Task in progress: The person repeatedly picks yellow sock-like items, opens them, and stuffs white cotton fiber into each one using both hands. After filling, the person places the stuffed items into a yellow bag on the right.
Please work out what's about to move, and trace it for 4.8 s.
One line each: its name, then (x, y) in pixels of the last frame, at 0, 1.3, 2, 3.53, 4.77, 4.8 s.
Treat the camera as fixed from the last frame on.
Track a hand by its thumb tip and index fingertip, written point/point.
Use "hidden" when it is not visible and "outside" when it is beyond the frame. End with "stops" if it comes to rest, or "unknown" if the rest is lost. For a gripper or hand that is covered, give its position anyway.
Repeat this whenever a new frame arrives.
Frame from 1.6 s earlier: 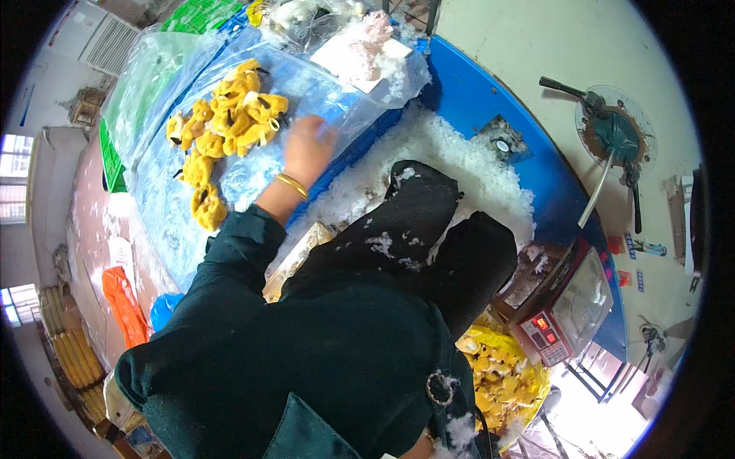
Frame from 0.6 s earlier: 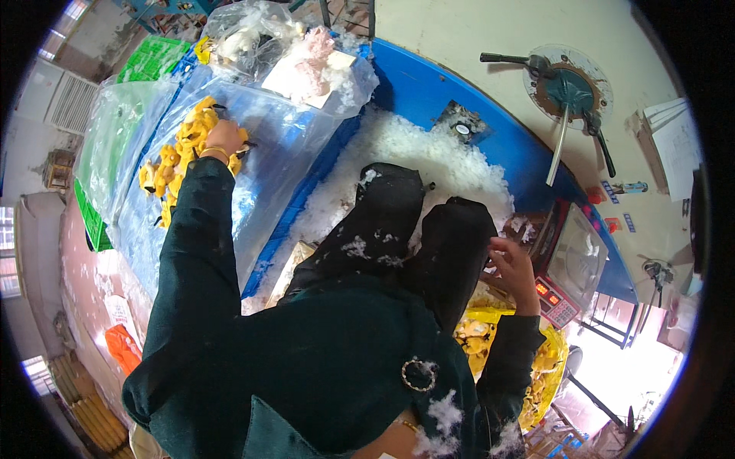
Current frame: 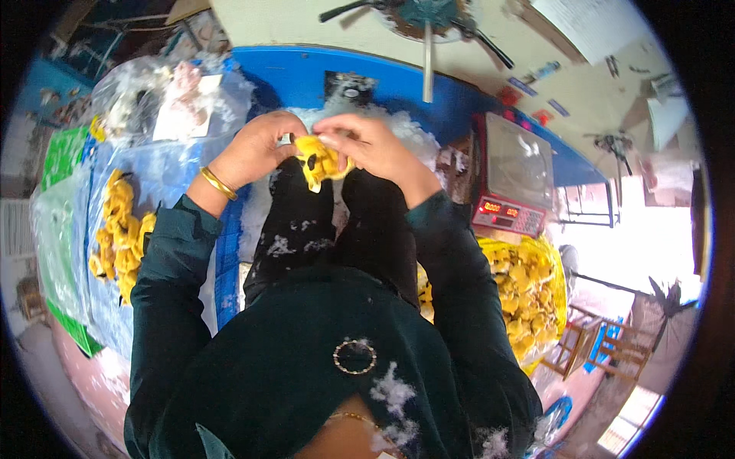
yellow plush toy with black ears: (320, 160) (417, 150) (433, 114) (425, 105) (417, 99) (417, 102)
left hand: (297, 151)/(301, 139) (403, 157)/(402, 145) (401, 100)/(407, 90) (429, 92)/(413, 97) (426, 96)/(407, 95) (424, 96)/(405, 98)
right hand: (325, 143)/(320, 139) (422, 150)/(433, 146) (444, 116)/(457, 121) (407, 120)/(422, 115) (436, 105)/(443, 95) (436, 105)/(447, 95)

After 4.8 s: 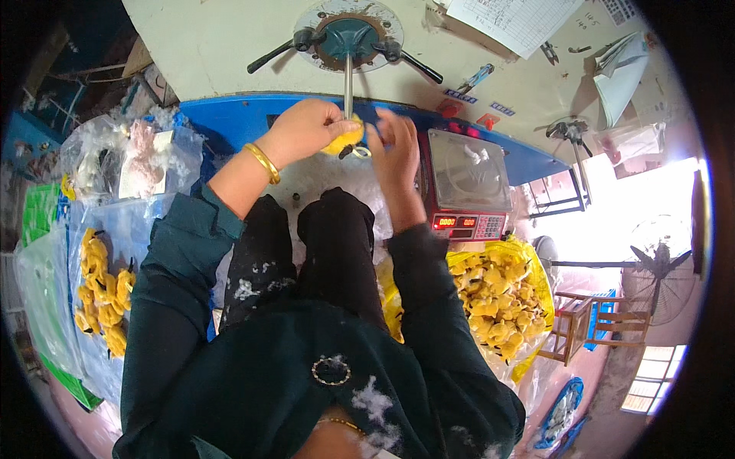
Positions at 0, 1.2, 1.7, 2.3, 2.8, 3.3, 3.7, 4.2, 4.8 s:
yellow plush toy with black ears: (345, 137) (322, 141) (322, 124) (341, 124) (338, 127) (338, 137) (336, 126) (337, 134) (338, 147)
left hand: (353, 128)/(336, 133) (313, 160)/(305, 142) (317, 139)/(315, 160) (341, 153)/(331, 152) (356, 158)/(356, 164) (347, 158)/(346, 155) (335, 131)/(338, 130) (327, 138)/(330, 131) (336, 151)/(344, 141)
right hand: (368, 134)/(377, 122) (349, 118)/(343, 127) (309, 107)/(309, 109) (350, 100)/(336, 98) (344, 100)/(335, 97) (354, 105)/(347, 109) (355, 98)/(351, 104) (364, 105)/(361, 106) (359, 106)/(352, 110)

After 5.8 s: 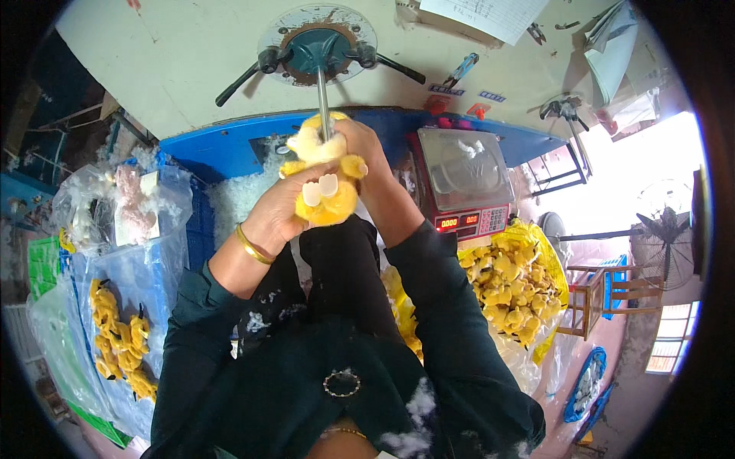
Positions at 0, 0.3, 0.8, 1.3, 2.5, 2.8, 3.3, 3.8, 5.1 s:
yellow plush toy with black ears: (323, 170) (329, 164) (321, 181) (511, 238) hidden hidden hidden hidden hidden
yellow plush toy with black ears: (139, 333) (139, 333) (139, 333) hidden (127, 338) (142, 287) (280, 261) (325, 228) (331, 161)
left hand: (326, 163)/(340, 162) (339, 148)/(351, 149) (327, 169)/(342, 168) (180, 249)/(175, 243) (141, 318)/(134, 318) (155, 268)/(152, 264) (239, 227)/(246, 223) (319, 243)/(317, 231) (336, 105)/(324, 111)
right hand: (318, 131)/(310, 133) (322, 118)/(316, 123) (321, 139)/(315, 146) (532, 234)/(534, 234) (379, 208)/(376, 197) (304, 237)/(298, 229) (284, 242)/(277, 236) (343, 221)/(351, 211) (327, 159)/(343, 167)

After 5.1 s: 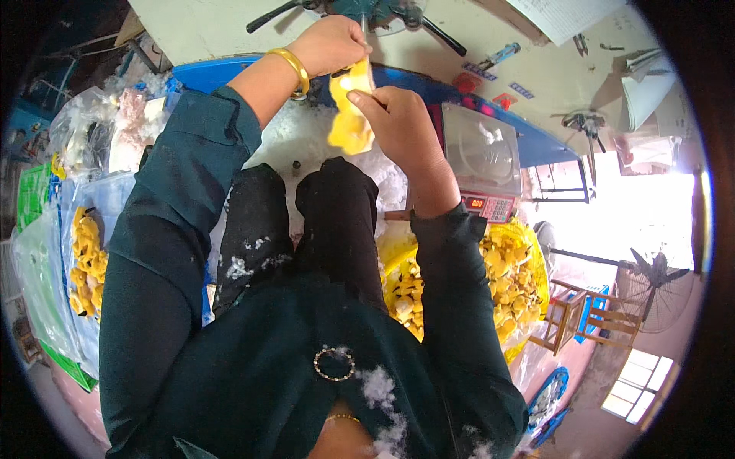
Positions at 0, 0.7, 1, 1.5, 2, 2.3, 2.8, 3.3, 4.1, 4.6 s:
yellow plush toy with black ears: (351, 108) (366, 119) (357, 104) (360, 99) (347, 115) (353, 146) (351, 99) (347, 107) (352, 67) (349, 80)
left hand: (370, 51)/(355, 56) (370, 105)/(345, 102) (374, 98)/(346, 106) (370, 124)/(339, 106) (341, 142)/(322, 125) (347, 161)/(323, 134) (357, 129)/(347, 127) (362, 140)/(362, 131) (353, 79)/(357, 81) (335, 87)/(339, 77)
right hand: (354, 99)/(366, 113) (366, 126)/(371, 115) (380, 120)/(392, 113) (387, 47)/(374, 65) (384, 88)/(367, 96) (368, 114)/(359, 108) (363, 71)/(345, 68) (359, 68)/(348, 65) (376, 37)/(359, 39) (382, 59)/(365, 56)

